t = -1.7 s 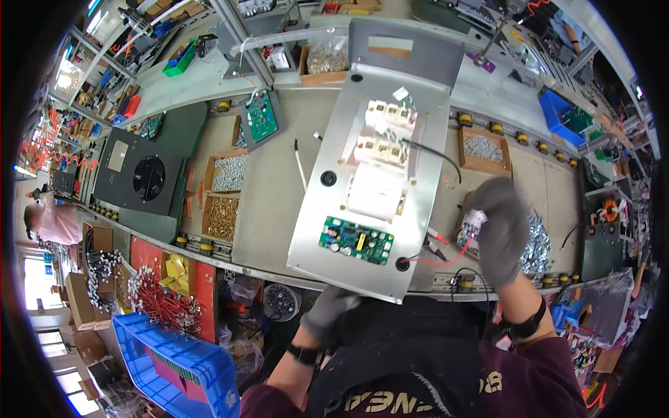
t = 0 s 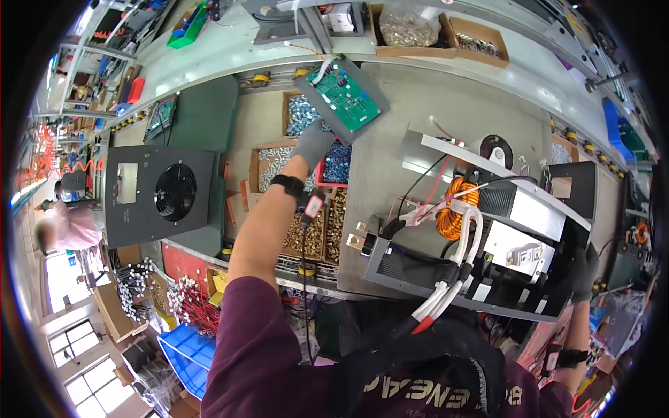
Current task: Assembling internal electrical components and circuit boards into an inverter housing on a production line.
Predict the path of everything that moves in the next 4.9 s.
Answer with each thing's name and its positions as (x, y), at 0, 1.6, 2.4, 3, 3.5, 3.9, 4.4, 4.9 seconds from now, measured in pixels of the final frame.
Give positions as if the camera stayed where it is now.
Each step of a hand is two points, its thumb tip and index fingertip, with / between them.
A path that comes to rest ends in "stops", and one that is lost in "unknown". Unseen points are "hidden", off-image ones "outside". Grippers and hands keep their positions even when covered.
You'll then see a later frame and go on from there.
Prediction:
grey metal inverter housing: (481, 230) (518, 242) stops
red pneumatic screwdriver: hidden (546, 340) (618, 353) (599, 380) (617, 345) (612, 333) (613, 326) (611, 314)
brass screw: hidden hidden hidden (490, 251) (578, 291) (581, 280) (583, 279) (582, 272)
left hand: (332, 136)/(330, 137) (272, 241)/(270, 236) (407, 233)/(417, 216) (480, 235)/(480, 245) (462, 220)/(460, 209) (429, 206)/(428, 197) (420, 199)/(418, 195) (476, 251)/(464, 240)
right hand: (580, 248)/(579, 241) (555, 339)/(550, 333) unknown

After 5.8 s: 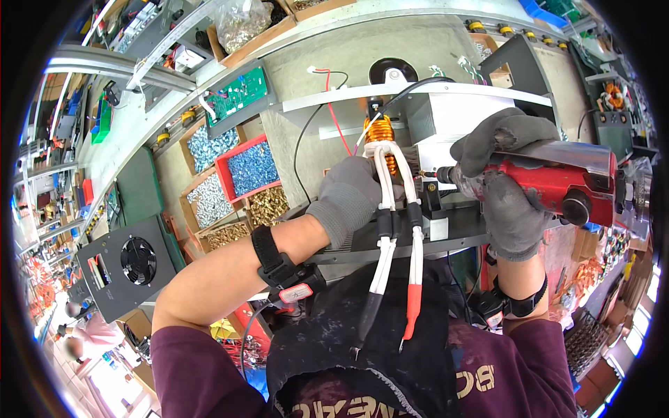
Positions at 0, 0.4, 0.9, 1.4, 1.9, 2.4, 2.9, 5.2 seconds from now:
red pneumatic screwdriver: (544, 183) (545, 182) (523, 167) (523, 161) (538, 165) (530, 162) (512, 141) hidden
thin red wire: (336, 120) (336, 120) (336, 120) (327, 122) (328, 113) (325, 112) (350, 152) hidden
left hand: (396, 189)/(379, 187) (399, 189)/(378, 186) (402, 185)/(378, 183) (377, 172)/(366, 163) (367, 156)/(354, 148) (368, 153)/(353, 148) (338, 156)/(340, 139) (202, 350)/(203, 350)
right hand: (484, 177)/(500, 127) (493, 166)/(505, 121) (461, 152)/(476, 115) (458, 152)/(473, 109) (472, 149)/(487, 115) (468, 150)/(479, 116) (439, 142)/(449, 119) unknown

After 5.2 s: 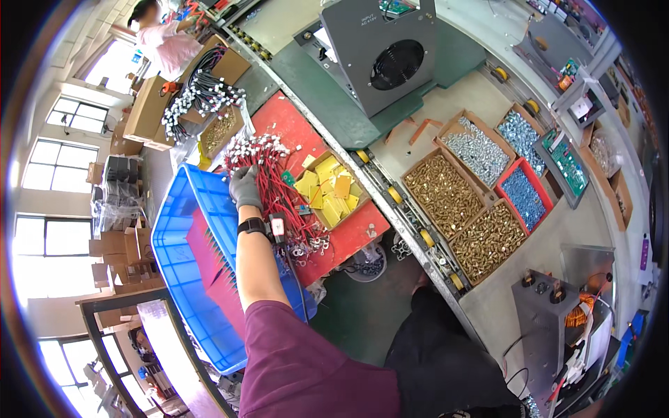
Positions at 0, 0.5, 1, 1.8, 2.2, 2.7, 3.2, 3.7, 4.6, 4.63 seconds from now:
small green circuit board with red lead: hidden hidden (523, 226) (602, 377) (570, 379) (571, 377) (572, 375) (585, 364) (566, 374) (566, 374)
brass screw: hidden hidden hidden (568, 391) (574, 380) (573, 376) stops
left hand: (255, 166)/(252, 166) (281, 172)/(279, 169) (508, 243)/(510, 213) (602, 365)/(607, 367) (567, 371)/(573, 369) (566, 375)/(573, 374) (572, 362)/(574, 358) (583, 360)/(581, 350) (566, 365)/(564, 368) (566, 365)/(564, 368)

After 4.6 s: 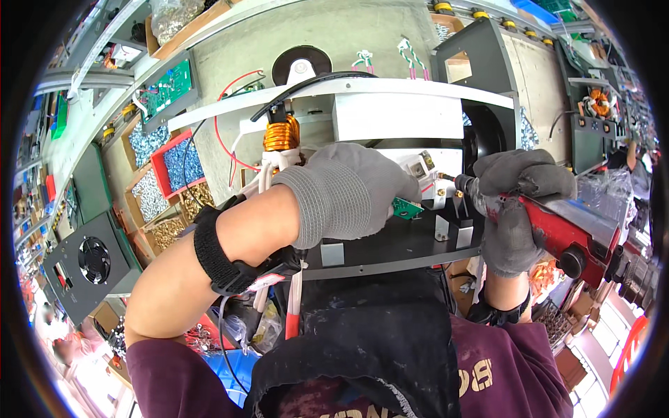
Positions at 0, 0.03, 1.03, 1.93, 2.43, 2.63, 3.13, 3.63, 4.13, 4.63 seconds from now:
red pneumatic screwdriver: (549, 225) (549, 224) (549, 224) (558, 213) (556, 281) (540, 272) (514, 268) (567, 279) (566, 332) (521, 396)
small green circuit board with red lead: (407, 209) (406, 209) (405, 206) (401, 203) (418, 179) (418, 179) (377, 203) (392, 185) (407, 167) (407, 167)
left hand: (381, 206)/(402, 195) (381, 206)/(402, 195) (379, 205)/(399, 188) (378, 199)/(400, 176) (399, 111)/(409, 117) (396, 129)/(370, 125) (354, 214)/(339, 205) (392, 203)/(373, 191) (253, 88)/(246, 87) (217, 221)/(215, 209)
right hand: (499, 206)/(531, 183) (499, 205)/(530, 183) (496, 195)/(525, 182) (492, 185)/(513, 162) (567, 302)/(569, 277) (544, 279)/(544, 269) (529, 269)/(520, 268) (566, 286)/(571, 276) (575, 351)/(577, 336) outside/(567, 400)

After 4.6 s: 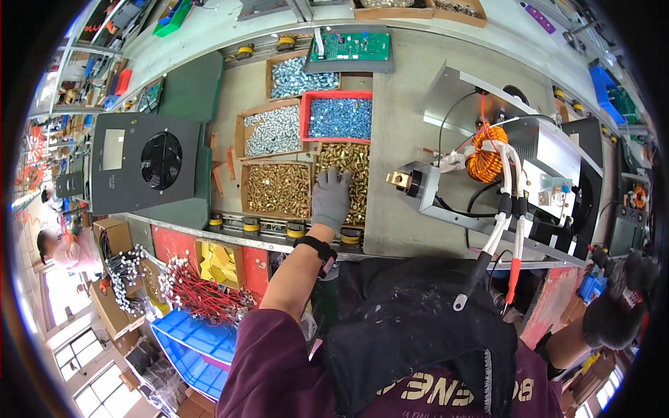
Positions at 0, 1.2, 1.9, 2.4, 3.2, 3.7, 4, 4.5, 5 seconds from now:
red pneumatic screwdriver: (630, 293) hidden hidden (640, 274) (623, 225) (623, 228) (633, 215) (621, 225) (644, 242)
thick white cable with red end: (518, 238) (518, 238) (524, 246) (491, 115) (545, 176) (549, 179) (552, 193) (555, 191) (561, 173)
brass screw: hidden (551, 213) (621, 246) (613, 209) (595, 177) (598, 177) (612, 177) (589, 184) hidden
left hand: (343, 188)/(347, 175) (554, 189)/(543, 201) (545, 248)/(545, 234) (507, 53)/(516, 74) (544, 172)/(545, 161) (545, 175)/(546, 165) (542, 180)/(550, 176) (552, 178)/(551, 175) (580, 151)/(580, 158)

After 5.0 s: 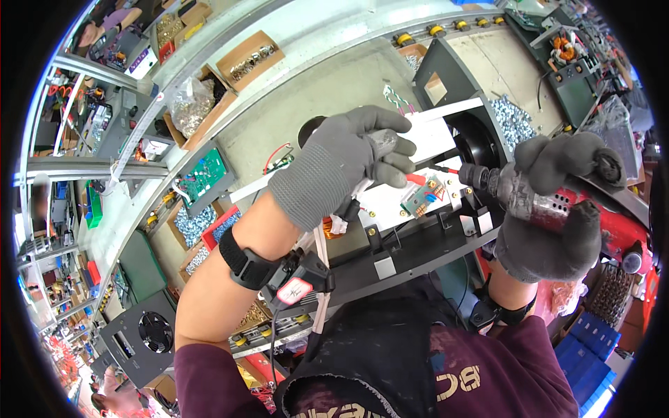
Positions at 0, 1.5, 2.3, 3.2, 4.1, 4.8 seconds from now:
red pneumatic screwdriver: (565, 207) (569, 250) (572, 221) (544, 220) (492, 239) (483, 204)
thick white cable with black end: (321, 311) (321, 311) (395, 188) (391, 190) hidden (391, 197)
brass screw: hidden (432, 197) (457, 190) (433, 204) (397, 216) (387, 217)
left hand: (394, 139)/(408, 139) (317, 273)/(355, 266) (367, 190)/(382, 175) (372, 185)/(369, 178) (376, 187)/(379, 179) (374, 179)/(380, 174)
right hand: (579, 205)/(573, 136) (626, 286)/(642, 232) (597, 239)/(590, 189) (562, 230)/(557, 189) (487, 254)/(502, 196) (434, 195)/(446, 146)

